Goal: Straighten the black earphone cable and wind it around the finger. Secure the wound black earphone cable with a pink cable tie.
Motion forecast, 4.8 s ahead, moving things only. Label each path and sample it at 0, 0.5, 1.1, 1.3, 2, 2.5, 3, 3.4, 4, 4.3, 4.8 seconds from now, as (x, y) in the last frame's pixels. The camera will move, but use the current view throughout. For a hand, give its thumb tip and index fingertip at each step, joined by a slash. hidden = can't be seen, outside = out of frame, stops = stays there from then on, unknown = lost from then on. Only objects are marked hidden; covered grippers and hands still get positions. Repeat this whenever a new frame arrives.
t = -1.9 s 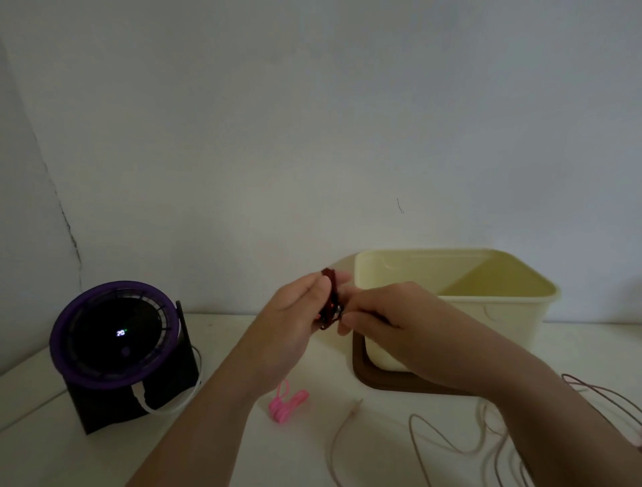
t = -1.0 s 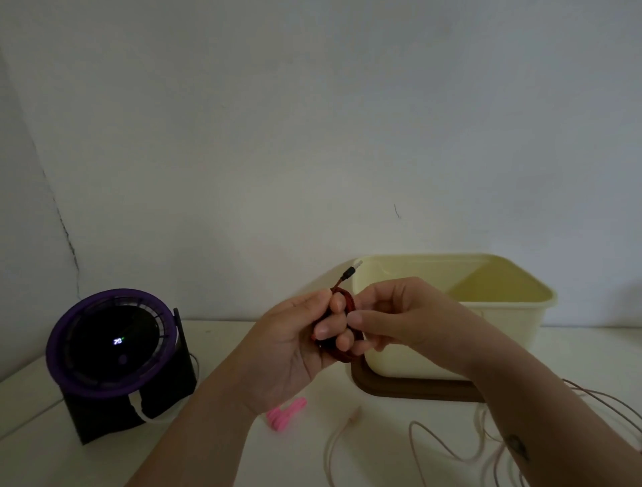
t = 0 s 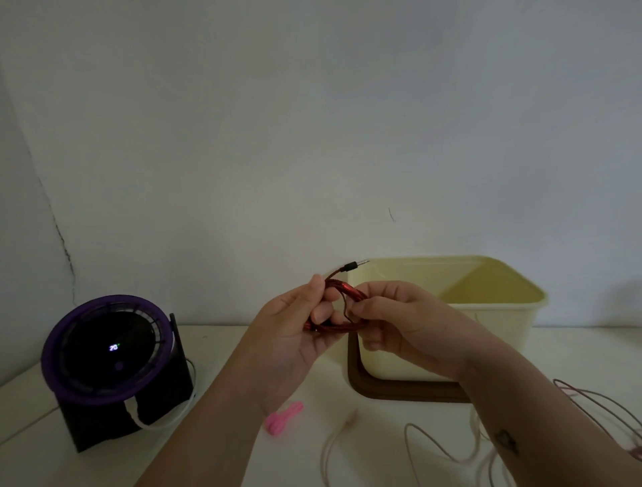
black and red earphones: (337, 305) (342, 318) (346, 322) (341, 321) (341, 314) (342, 316) (336, 354) (329, 372) (342, 328) (284, 321) (260, 394)
left hand: (319, 276)/(340, 297) (330, 291)/(357, 306) (335, 301)/(343, 328) (338, 301)/(354, 317) (331, 306)/(351, 300) (332, 315)/(358, 309) (334, 372)/(358, 365) (338, 359)/(368, 386) (340, 313)/(347, 354) (278, 315)/(274, 356) (259, 383)/(263, 415)
right hand: (351, 313)/(342, 315) (338, 324)/(328, 328) (343, 296)/(335, 301) (348, 296)/(337, 293) (349, 300)/(340, 298) (352, 302)/(343, 298) (337, 333)/(325, 332) (337, 348)/(324, 352) (348, 329)/(334, 316) (316, 323)/(301, 313) (266, 430)/(278, 433)

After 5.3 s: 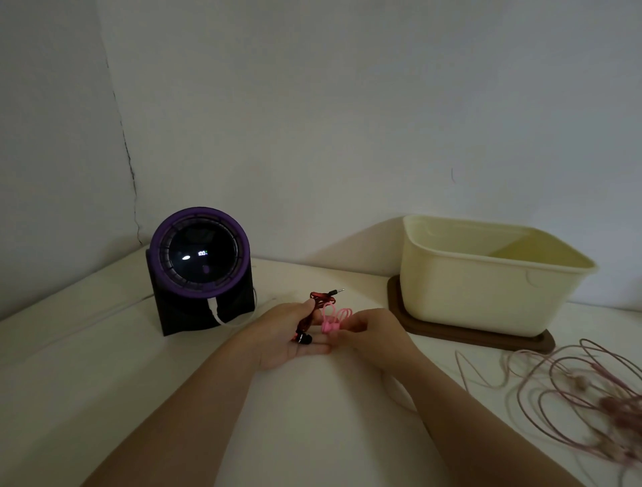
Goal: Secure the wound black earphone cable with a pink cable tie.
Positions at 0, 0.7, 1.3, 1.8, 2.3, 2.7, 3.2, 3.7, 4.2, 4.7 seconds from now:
black and red earphones: (311, 315) (317, 317) (321, 312) (323, 310) (333, 307) (383, 211) (456, 193) (428, 210) (416, 217) (434, 263)
pink cable tie: (335, 320) (339, 318) (342, 313) (346, 310) (377, 291) (407, 216) (469, 210) (466, 211) (479, 238) (470, 266)
bunch of pink cable ties: (333, 322) (338, 321) (340, 317) (344, 314) (339, 338) stops
left hand: (314, 300)/(327, 319) (321, 305)/(333, 323) (324, 299)/(346, 314) (325, 295)/(339, 312) (330, 298)/(331, 326) (376, 203)/(396, 234) (445, 190)/(469, 222) (419, 197)/(440, 221) (409, 209)/(419, 241) (445, 239)/(462, 261)
right hand: (326, 333)/(334, 342) (338, 329)/(338, 332) (338, 322)/(339, 318) (341, 323)/(345, 315) (363, 300)/(367, 293) (402, 232)/(391, 221) (454, 217)/(448, 214) (475, 230)/(486, 216) (466, 248)/(463, 233) (438, 243)/(435, 235)

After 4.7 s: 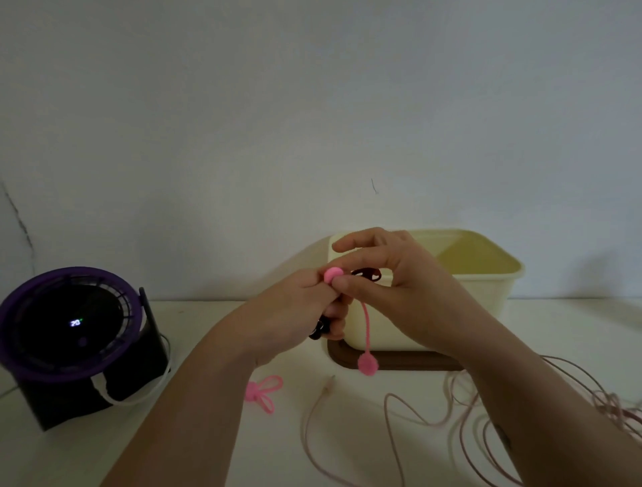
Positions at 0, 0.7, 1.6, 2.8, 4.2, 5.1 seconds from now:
black and red earphones: (339, 298) (342, 302) (375, 272) (373, 262) (395, 353) (360, 279)
pink cable tie: (361, 306) (373, 318) (379, 289) (378, 278) (392, 319) (354, 263)
left hand: (346, 269)/(372, 290) (346, 280)/(363, 304) (363, 247)/(366, 300) (367, 250)/(384, 255) (399, 324)/(398, 338) (353, 255)/(367, 264)
right hand: (326, 280)/(314, 275) (342, 274)/(347, 278) (362, 281)/(371, 268) (364, 273)/(382, 264) (400, 318)/(389, 319) (351, 270)/(351, 266)

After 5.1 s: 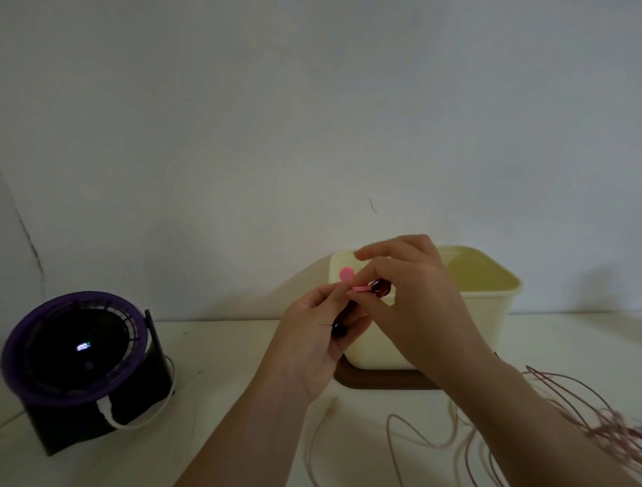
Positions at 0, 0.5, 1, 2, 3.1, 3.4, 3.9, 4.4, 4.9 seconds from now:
black and red earphones: (359, 299) (316, 272) (348, 280) (361, 273) (348, 286) (352, 268) (347, 265) (337, 268) (366, 272)
pink cable tie: (353, 283) (317, 275) (347, 268) (378, 272) (364, 284) (370, 277) (363, 273) (353, 276) (364, 298)
left hand: (352, 276)/(366, 284) (310, 249)/(334, 258) (354, 264)/(368, 262) (379, 278)/(381, 269) (369, 297)/(374, 277) (360, 274)/(378, 275) (348, 266)/(374, 274) (339, 264)/(356, 271) (356, 279)/(371, 282)
right hand: (351, 290)/(350, 286) (321, 300)/(319, 295) (362, 278)/(356, 273) (366, 276)/(364, 279) (359, 290)/(359, 290) (371, 279)/(357, 283) (371, 268)/(356, 272) (357, 277)/(340, 275) (355, 298)/(358, 272)

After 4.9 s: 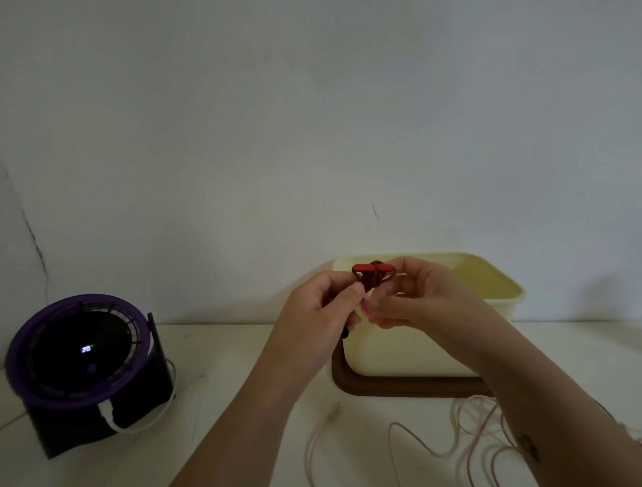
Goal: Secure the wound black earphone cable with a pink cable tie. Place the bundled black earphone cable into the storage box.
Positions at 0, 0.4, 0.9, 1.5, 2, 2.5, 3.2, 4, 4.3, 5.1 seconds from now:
black and red earphones: (369, 279) (376, 289) (409, 264) hidden hidden hidden hidden hidden hidden hidden
pink cable tie: (367, 304) (370, 321) (423, 271) hidden hidden hidden hidden hidden hidden hidden
pale pink earphones: (396, 428) (396, 428) (396, 428) (396, 428) (438, 318) (439, 205) (518, 21) (498, 177) (519, 123) (487, 221)
tangled dark pink earphones: (494, 450) (494, 450) (494, 450) (494, 450) outside outside outside outside outside hidden
left hand: (359, 285)/(374, 288) (373, 299)/(379, 300) (379, 329)/(372, 286) (417, 385)/(409, 352) (364, 281)/(391, 274) (262, 160)/(273, 99) (276, 156)/(279, 107) (321, 170)/(328, 117) (341, 178)/(344, 129) (498, 247)/(516, 273)
right hand: (358, 304)/(361, 279) (374, 297)/(368, 281) (432, 259)/(427, 259) (429, 337)/(417, 334) (494, 358)/(485, 374) (549, 281)/(558, 300) outside/(626, 66) (627, 80)/(581, 113) (622, 117)/(591, 165) (523, 206)/(487, 174)

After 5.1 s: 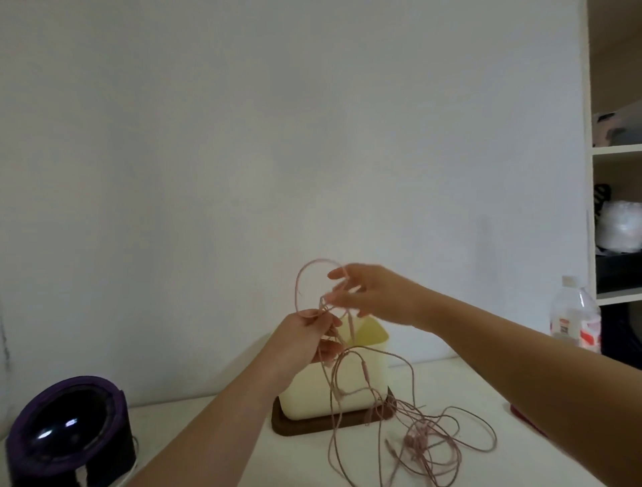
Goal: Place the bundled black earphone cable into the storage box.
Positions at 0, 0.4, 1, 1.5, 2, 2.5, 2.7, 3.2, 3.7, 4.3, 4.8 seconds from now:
pale pink earphones: (326, 301) (309, 330) (277, 351) (283, 344) (298, 337) (309, 345) (312, 350) (310, 348) (301, 349) (308, 356) (304, 356)
tangled dark pink earphones: (419, 434) (417, 424) (403, 415) (369, 455) (367, 454) (379, 452) stops
left hand: (332, 313)/(343, 326) (296, 304)/(311, 306) (268, 323)/(276, 322) (270, 317)/(285, 321) (284, 314)/(302, 321) (338, 351)/(344, 344) (337, 362)/(340, 349) (328, 345)/(333, 348) (313, 344)/(316, 342) (314, 352)/(327, 357) (313, 350)/(322, 340)
right hand: (323, 297)/(324, 279) (345, 325)/(341, 346) (402, 303)/(396, 318) (362, 360)/(356, 343) (319, 339)/(319, 350) (329, 340)/(319, 353) (332, 338)/(328, 347) (336, 343)/(345, 348) (334, 350)/(343, 353) (338, 341)/(342, 345) (334, 354)/(337, 363)

